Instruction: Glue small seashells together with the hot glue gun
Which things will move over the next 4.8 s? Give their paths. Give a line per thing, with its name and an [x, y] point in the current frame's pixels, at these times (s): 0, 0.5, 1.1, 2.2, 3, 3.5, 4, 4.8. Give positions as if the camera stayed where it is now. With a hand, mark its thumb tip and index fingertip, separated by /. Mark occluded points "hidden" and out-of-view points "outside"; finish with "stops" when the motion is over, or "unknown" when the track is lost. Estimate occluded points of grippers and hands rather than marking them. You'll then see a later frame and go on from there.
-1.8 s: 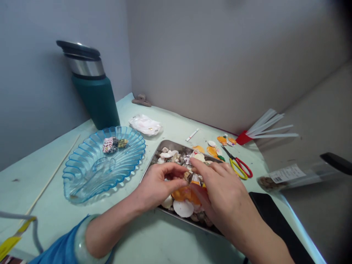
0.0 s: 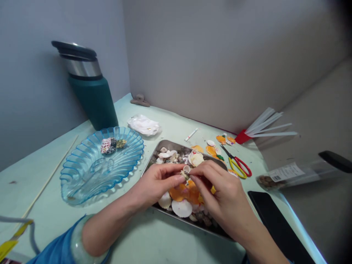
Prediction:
small seashell cluster: [186, 173] [185, 175] [185, 175] [186, 177] [187, 180] [188, 181] [188, 179] [187, 174]
left hand: [188, 179]/[193, 167] [188, 179]/[194, 168] [187, 180]/[192, 169] [187, 177]/[195, 173] [188, 178]/[184, 195] [187, 181]/[187, 196] [187, 178]/[182, 196] [185, 176]/[192, 167]
right hand: [196, 177]/[190, 179] [195, 177]/[189, 182] [194, 177]/[187, 180] [195, 184]/[185, 171] [192, 187]/[185, 175] [191, 189]/[185, 176] [191, 186]/[185, 175] [195, 180]/[188, 169]

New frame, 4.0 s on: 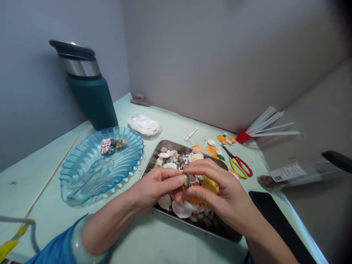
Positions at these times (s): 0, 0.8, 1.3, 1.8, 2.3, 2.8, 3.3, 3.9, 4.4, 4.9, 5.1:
small seashell cluster: [188, 180] [187, 175] [181, 168] [175, 163] [173, 160] [174, 160] [176, 165] stops
yellow hot glue gun: [211, 186] [211, 186] [209, 191] [210, 191] [253, 167] [224, 189] [223, 189] [220, 192] stops
left hand: [187, 179]/[182, 197] [185, 177]/[191, 168] [183, 177]/[185, 162] [178, 169]/[176, 157] [175, 164]/[174, 154] [176, 165]/[174, 156] [179, 170]/[177, 162] stops
right hand: [191, 186]/[185, 176] [195, 180]/[187, 169] [217, 192]/[220, 181] [219, 207]/[220, 191] [235, 181]/[233, 187] [208, 199]/[206, 197] [207, 200]/[202, 195] [202, 204]/[197, 191] [202, 200]/[199, 193] stops

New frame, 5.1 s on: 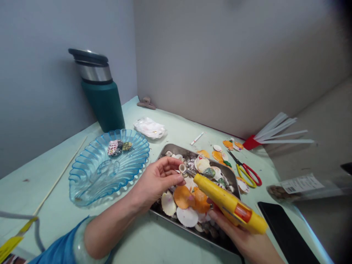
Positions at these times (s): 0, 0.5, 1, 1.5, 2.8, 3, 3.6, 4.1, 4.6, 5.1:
yellow hot glue gun: [229, 203] [230, 202] [230, 203] [227, 208] [226, 207] [224, 211] [225, 208] [225, 209] [224, 210] [222, 212]
right hand: [211, 210]/[207, 203] [210, 207]/[208, 202] [211, 204]/[211, 205] [208, 209]/[203, 201] [209, 207]/[209, 204] [207, 210]/[206, 208] [207, 206]/[205, 203] [208, 208]/[207, 207] [208, 209]/[205, 206] [206, 212]/[207, 212]

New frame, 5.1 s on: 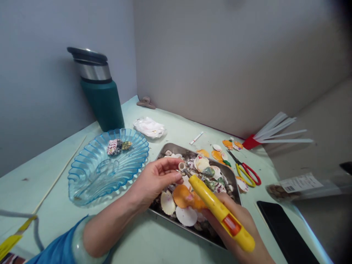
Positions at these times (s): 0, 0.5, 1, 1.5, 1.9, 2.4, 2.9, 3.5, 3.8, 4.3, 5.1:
yellow hot glue gun: [221, 211] [221, 213] [223, 211] [227, 207] [229, 206] [228, 207] [226, 208] [225, 211] stops
right hand: [205, 211]/[206, 211] [205, 211]/[206, 211] [205, 209]/[206, 209] [208, 209]/[203, 202] [208, 211]/[204, 205] [207, 209]/[206, 205] [207, 210]/[202, 202] [205, 211]/[203, 207] [206, 210]/[204, 206] [208, 209]/[206, 205] [208, 212]/[208, 209]

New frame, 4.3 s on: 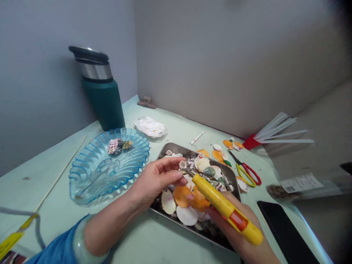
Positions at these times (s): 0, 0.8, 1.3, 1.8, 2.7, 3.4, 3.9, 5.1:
yellow hot glue gun: [226, 208] [225, 210] [225, 210] [225, 211] [222, 214] [220, 215] [218, 212] [217, 213]
right hand: [209, 208]/[207, 205] [209, 211]/[209, 208] [210, 212]/[209, 206] [210, 211]/[207, 205] [208, 211]/[206, 206] [207, 212]/[206, 208] [207, 211]/[205, 204] [208, 218]/[208, 203]

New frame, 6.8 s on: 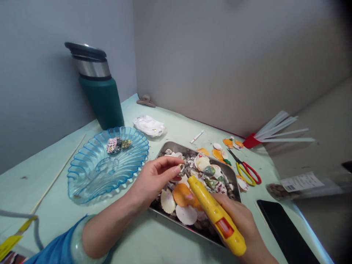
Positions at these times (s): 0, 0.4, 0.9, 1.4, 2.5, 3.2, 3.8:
right hand: [207, 217]/[205, 202] [209, 217]/[205, 205] [209, 218]/[206, 205] [210, 218]/[206, 206] [214, 217]/[209, 203] [214, 218]/[209, 203] [210, 218]/[206, 207]

